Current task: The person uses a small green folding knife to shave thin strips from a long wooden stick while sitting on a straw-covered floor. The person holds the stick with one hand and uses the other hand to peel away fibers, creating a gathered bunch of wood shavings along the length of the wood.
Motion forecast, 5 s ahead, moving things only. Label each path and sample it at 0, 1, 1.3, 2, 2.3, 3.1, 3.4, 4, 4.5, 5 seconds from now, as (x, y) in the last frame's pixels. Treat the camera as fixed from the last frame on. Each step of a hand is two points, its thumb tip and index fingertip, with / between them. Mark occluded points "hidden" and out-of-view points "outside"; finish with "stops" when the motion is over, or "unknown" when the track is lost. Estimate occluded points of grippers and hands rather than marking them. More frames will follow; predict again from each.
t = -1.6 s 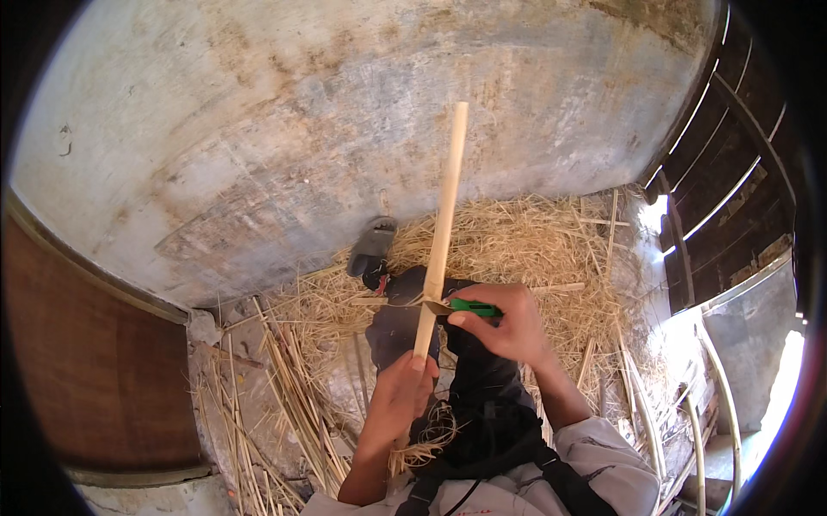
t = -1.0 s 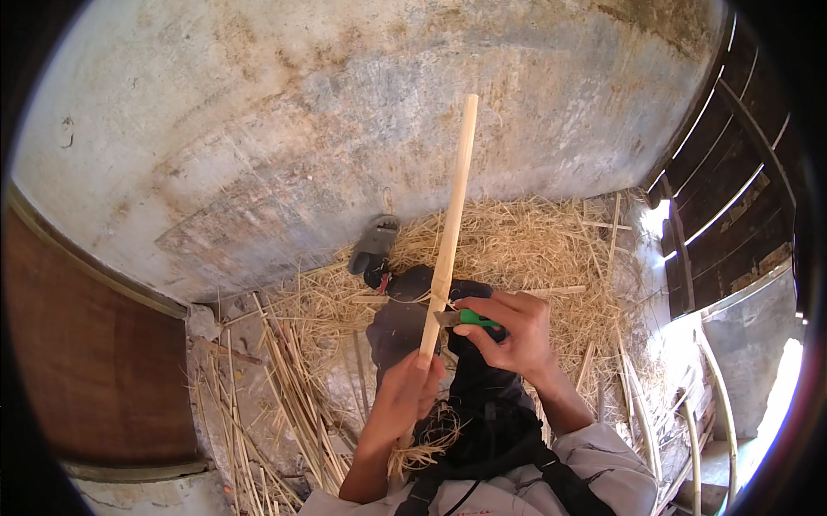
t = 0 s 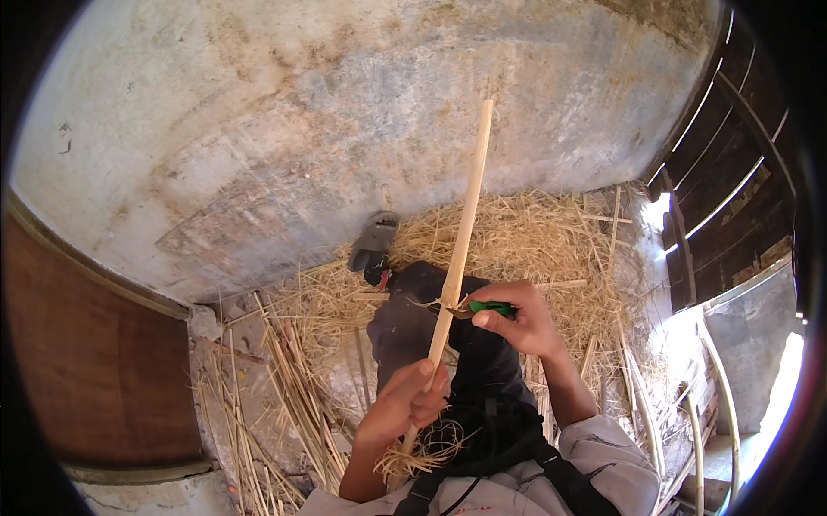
small green knife: (483, 308) (479, 329) (476, 324) (485, 308) (479, 326) (475, 318) (480, 313) (470, 330) (473, 324) (485, 300)
left hand: (424, 357)/(431, 389) (421, 354)/(429, 386) (427, 354)/(434, 386) (429, 355)/(438, 385) (428, 352)/(448, 367) (430, 354)/(432, 391) (429, 358)/(437, 388) (441, 354)/(438, 333) (443, 354)/(435, 332) (439, 353)/(431, 330)
right hand: (472, 319)/(467, 306) (465, 344)/(471, 320) (464, 338)/(470, 314) (466, 322)/(471, 303) (466, 338)/(468, 320) (464, 330)/(473, 304) (462, 330)/(467, 306) (460, 342)/(473, 320) (461, 333)/(476, 310) (470, 307)/(483, 289)

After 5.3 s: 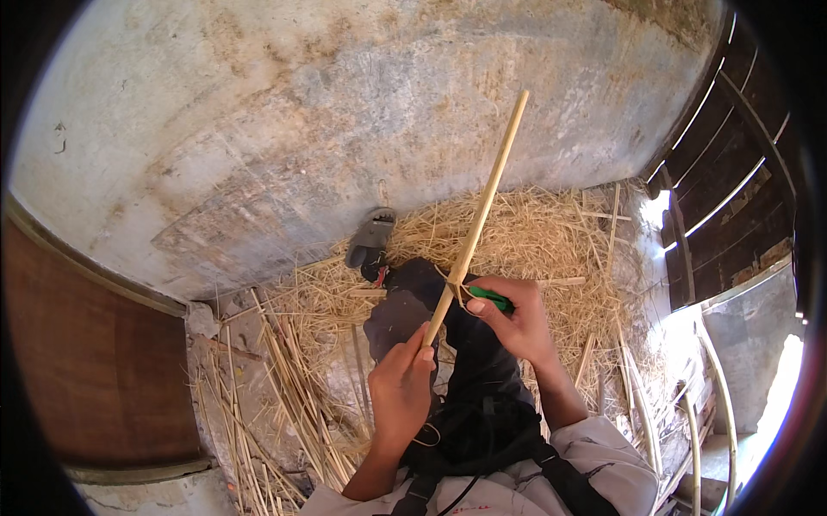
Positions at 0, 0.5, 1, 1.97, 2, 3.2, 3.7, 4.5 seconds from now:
small green knife: (485, 297) (465, 323) (465, 319) (490, 304) (490, 304) (461, 326) (465, 316) (483, 301)
left hand: (428, 351)/(423, 327) (431, 351)/(422, 329) (433, 351)/(422, 331) (433, 354)/(437, 337) (433, 354)/(437, 336) (427, 347)/(448, 339) (431, 349)/(443, 336) (429, 352)/(438, 337)
right hand: (462, 308)/(469, 292) (450, 337)/(463, 311) (453, 330)/(466, 302) (473, 317)/(472, 304) (473, 318)/(473, 304) (450, 340)/(462, 314) (452, 330)/(467, 303) (464, 310)/(480, 290)

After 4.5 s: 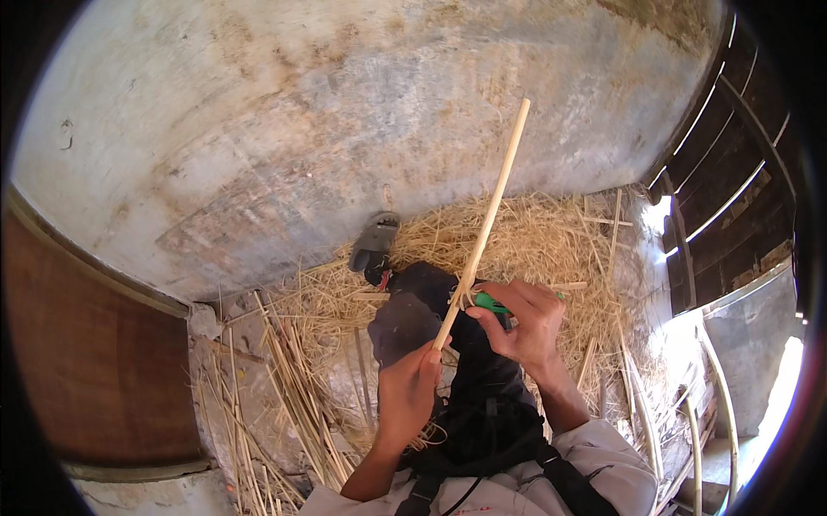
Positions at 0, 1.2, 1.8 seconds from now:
long pale wooden stick: (468, 276) (391, 313) (388, 271)
small green knife: (486, 302) (531, 308) (505, 346)
left hand: (433, 353)/(442, 338) (313, 317)/(306, 308) (343, 288)/(396, 237)
right hand: (468, 311)/(484, 292) (499, 311)/(499, 295) (456, 338)/(451, 334)

